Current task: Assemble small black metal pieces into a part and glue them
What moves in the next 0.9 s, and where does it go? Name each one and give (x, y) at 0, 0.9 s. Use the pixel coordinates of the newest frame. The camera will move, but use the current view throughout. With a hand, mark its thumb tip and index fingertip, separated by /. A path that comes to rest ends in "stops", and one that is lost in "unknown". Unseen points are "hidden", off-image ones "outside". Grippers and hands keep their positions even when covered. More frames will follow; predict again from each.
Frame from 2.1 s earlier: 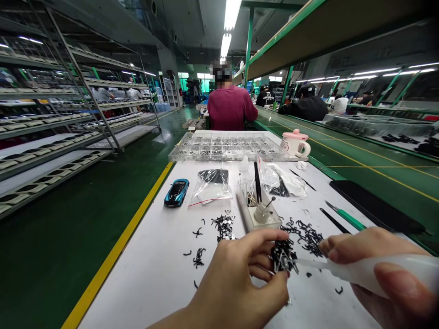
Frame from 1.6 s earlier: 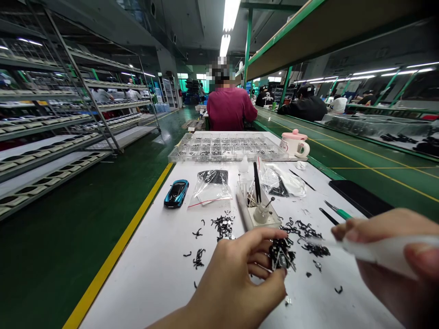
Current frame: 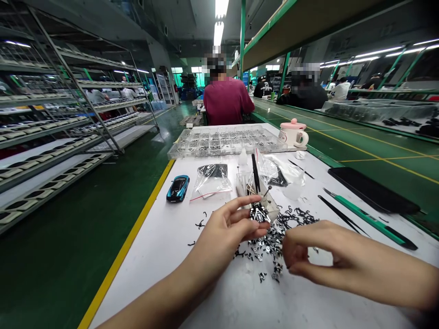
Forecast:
small black metal piece: (288, 269) (294, 242)
left hand: (260, 218)/(262, 198) (272, 221)/(263, 197)
right hand: (289, 270)/(297, 280) (289, 252)/(290, 241)

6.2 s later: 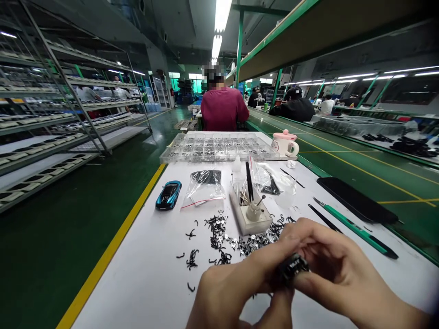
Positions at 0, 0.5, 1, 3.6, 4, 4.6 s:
black metal part assembly: (294, 267) (281, 244) (276, 235) (268, 243) (258, 232) (275, 249)
left hand: (276, 287)/(299, 242) (297, 265)/(290, 224) (286, 247)/(279, 217) (273, 255)/(276, 231) (274, 242)/(264, 219) (270, 229)/(292, 232)
right hand: (288, 281)/(283, 256) (284, 249)/(282, 239) (283, 197)/(277, 185) unknown

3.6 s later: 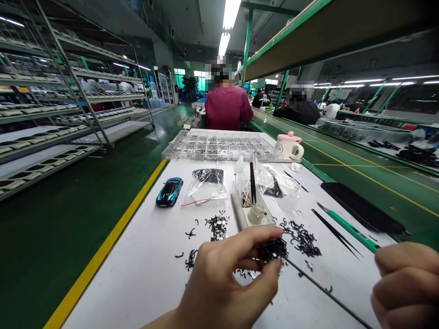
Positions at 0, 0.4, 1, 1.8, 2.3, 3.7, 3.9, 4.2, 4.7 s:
black metal part assembly: (273, 249) (262, 236) (282, 256) (283, 258) (286, 265) (283, 236) (283, 237) (281, 242) (262, 223)
left hand: (279, 261)/(282, 236) (280, 247)/(269, 223) (277, 234)/(301, 238) (281, 230)/(287, 244) (280, 237)/(288, 247) (281, 264)/(289, 220) (280, 262)/(287, 218) (281, 260)/(287, 218) unknown

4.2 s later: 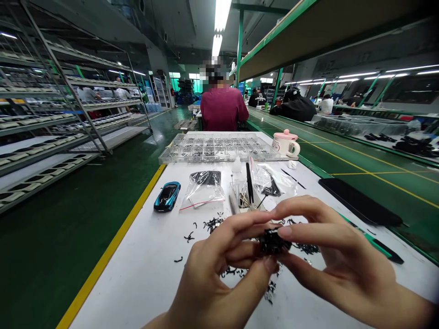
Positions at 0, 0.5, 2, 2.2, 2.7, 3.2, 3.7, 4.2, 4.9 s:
black metal part assembly: (274, 242) (256, 224) hidden hidden hidden hidden hidden hidden hidden
translucent white glue bottle: (289, 191) (289, 191) (289, 191) (282, 189) (297, 172) (303, 167) (301, 170) (306, 168) (312, 165)
crumpled white tissue: (281, 180) (281, 180) (281, 180) (283, 180) (287, 178) (284, 160) (299, 162) (304, 168) (298, 159)
right hand: (285, 258)/(280, 236) (271, 235)/(263, 238) unknown

